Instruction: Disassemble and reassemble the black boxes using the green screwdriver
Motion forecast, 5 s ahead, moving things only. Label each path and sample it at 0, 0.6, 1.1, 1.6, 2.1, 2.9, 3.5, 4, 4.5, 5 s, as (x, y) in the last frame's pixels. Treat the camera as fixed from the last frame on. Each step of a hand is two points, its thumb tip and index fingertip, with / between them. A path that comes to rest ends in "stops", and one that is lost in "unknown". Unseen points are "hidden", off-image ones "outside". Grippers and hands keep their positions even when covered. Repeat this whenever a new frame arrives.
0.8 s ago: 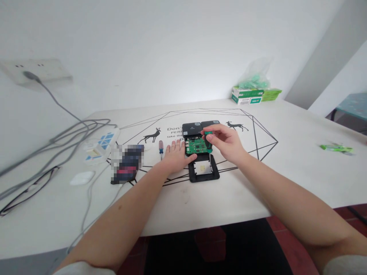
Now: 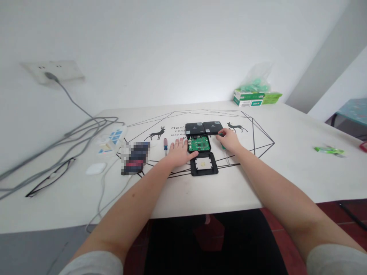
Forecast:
green and black screwdriver: (222, 136) (221, 139) (222, 137) (222, 140) (224, 151) (223, 135) (223, 134) (221, 140) stops
black box cover with label: (204, 163) (204, 163) (204, 163) (204, 163) (204, 163) (205, 163) (208, 157) (182, 132) (187, 136) (193, 137)
black box base with green circuit board: (199, 144) (199, 144) (199, 144) (199, 144) (199, 144) (199, 144) (199, 144) (197, 145) (197, 153) (200, 156)
left hand: (197, 152)/(186, 140) (195, 151)/(186, 142) (195, 151)/(187, 143) (194, 152)/(187, 147) (190, 154)/(186, 149) (205, 174)/(202, 161) (207, 171)/(206, 156) (172, 126)/(186, 131) (186, 133)/(183, 129) (199, 142)/(185, 130)
right hand: (218, 137)/(218, 135) (215, 140)/(216, 138) (217, 137)/(217, 137) (218, 139)/(218, 138) (218, 144)/(219, 143) (219, 137)/(220, 135) (219, 136)/(220, 136) (199, 145)/(200, 146) (197, 156)/(202, 159) (194, 150)/(190, 134)

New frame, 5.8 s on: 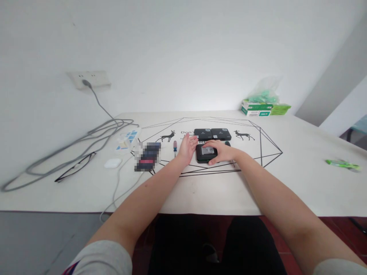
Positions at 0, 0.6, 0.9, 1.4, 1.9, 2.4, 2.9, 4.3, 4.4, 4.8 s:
left hand: (188, 132)/(198, 137) (200, 137)/(197, 136) (205, 142)/(203, 140) (205, 143)/(203, 140) (191, 140)/(192, 138) (188, 151)/(188, 152) (189, 150)/(189, 153) (188, 144)/(188, 146) (188, 144)/(188, 145) (186, 142)/(186, 144)
right hand: (209, 166)/(202, 148) (206, 162)/(202, 139) (203, 154)/(206, 132) (210, 138)/(211, 141) unknown

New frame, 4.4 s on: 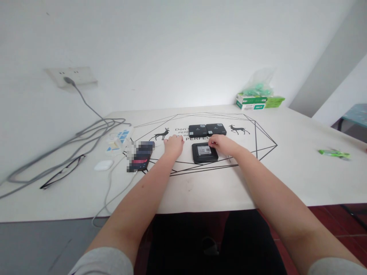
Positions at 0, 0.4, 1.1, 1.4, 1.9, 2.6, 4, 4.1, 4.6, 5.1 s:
left hand: (183, 141)/(183, 142) (181, 139)/(181, 141) (194, 142)/(196, 145) (195, 143)/(196, 146) (181, 142)/(187, 139) (180, 141)/(184, 141) (196, 155)/(194, 156) (197, 154)/(194, 155) (194, 153)/(194, 149) (196, 163)/(199, 143)
right hand: (213, 145)/(210, 148) (216, 147)/(207, 143) (217, 148)/(208, 147) (215, 148)/(209, 147) (210, 164)/(202, 141) (205, 163)/(199, 144) (204, 164)/(199, 146) (204, 164)/(199, 146) (205, 165)/(198, 144) (208, 164)/(199, 143)

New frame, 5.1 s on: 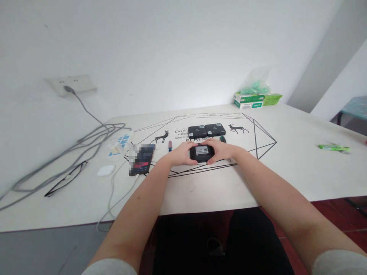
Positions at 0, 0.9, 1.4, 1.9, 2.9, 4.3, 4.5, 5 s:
green and black screwdriver: (223, 140) (223, 140) (222, 136) (219, 126) (217, 129) (219, 129) (217, 131) (215, 131)
black box base with green circuit board: (202, 159) (203, 159) (207, 160) (210, 161) stops
left hand: (196, 164)/(198, 144) (199, 166)/(198, 142) (203, 166)/(199, 144) (206, 169)/(199, 143) stops
right hand: (208, 164)/(199, 144) (208, 164)/(200, 144) (218, 139)/(221, 129) (217, 125)/(218, 114) (209, 131)/(213, 121) (213, 127)/(219, 123) (221, 123)/(217, 122) (218, 124)/(213, 123)

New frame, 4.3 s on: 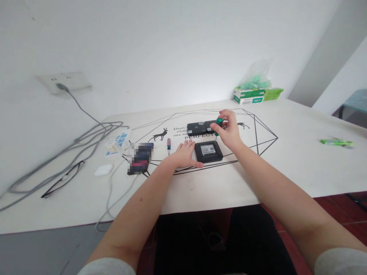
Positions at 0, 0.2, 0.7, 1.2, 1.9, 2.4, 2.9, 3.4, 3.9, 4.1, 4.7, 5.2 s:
green and black screwdriver: (218, 125) (217, 127) (215, 128) (219, 125) (215, 126) (214, 128) (215, 126) (215, 127) (215, 126) (214, 127) (207, 131) (204, 135)
right hand: (212, 124)/(218, 119) (220, 119)/(217, 118) (217, 120)/(212, 120) (211, 125)/(217, 118) (210, 125)/(215, 119) (214, 123)/(213, 119) (211, 126)/(215, 118) (217, 120)/(214, 118) (219, 120)/(214, 117) (217, 120)/(214, 117) (206, 130)/(209, 120) (199, 141)/(202, 127)

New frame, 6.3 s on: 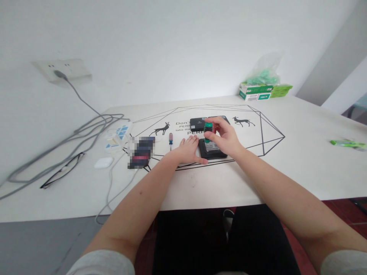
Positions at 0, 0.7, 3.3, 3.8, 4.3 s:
right hand: (205, 134)/(203, 122) (212, 127)/(209, 124) (212, 129)/(209, 128) (204, 136)/(205, 127) (202, 139)/(206, 127)

